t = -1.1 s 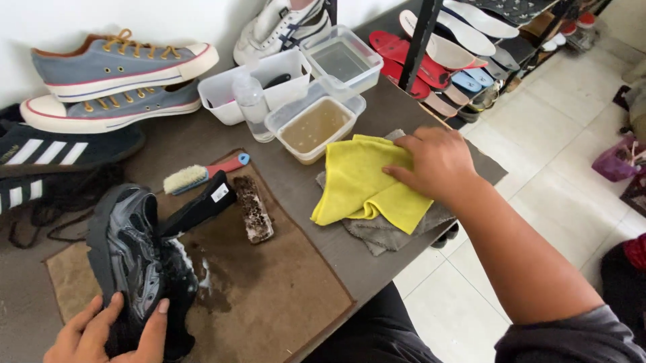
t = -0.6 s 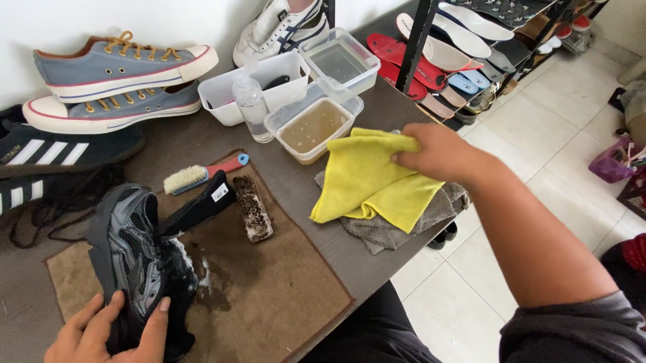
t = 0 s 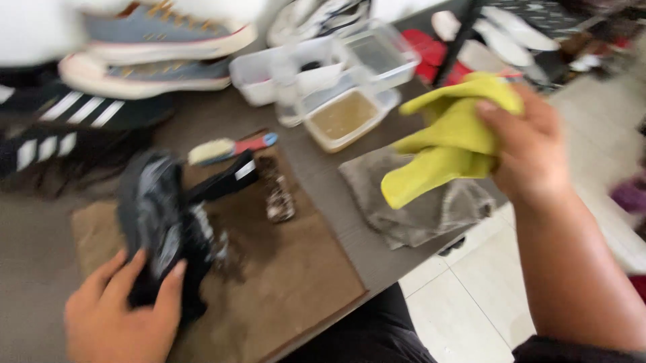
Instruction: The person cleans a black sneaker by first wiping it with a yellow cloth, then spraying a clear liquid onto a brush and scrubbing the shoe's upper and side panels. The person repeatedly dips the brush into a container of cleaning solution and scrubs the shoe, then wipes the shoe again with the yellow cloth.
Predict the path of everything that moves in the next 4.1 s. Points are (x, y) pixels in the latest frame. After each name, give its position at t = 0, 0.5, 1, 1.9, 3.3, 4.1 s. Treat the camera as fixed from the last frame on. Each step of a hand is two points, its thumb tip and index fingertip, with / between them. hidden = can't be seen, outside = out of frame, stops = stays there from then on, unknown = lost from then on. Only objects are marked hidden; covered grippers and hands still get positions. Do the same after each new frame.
yellow cloth: (454, 136) (266, 198) (211, 213) (221, 226) (214, 229) (221, 228)
black and grey sneaker: (164, 232) (152, 233) (140, 238) (151, 231) (140, 236) (146, 233)
left hand: (177, 261)/(138, 253) (160, 267)/(140, 260) (163, 271)/(134, 269) (156, 264)/(142, 265) (149, 268)/(134, 266) (155, 269)/(140, 258)
right hand: (481, 107)/(477, 99) (287, 166)/(292, 170) (208, 283)/(197, 247) (209, 274)/(203, 265) (211, 271)/(208, 243) (190, 278)/(194, 246)

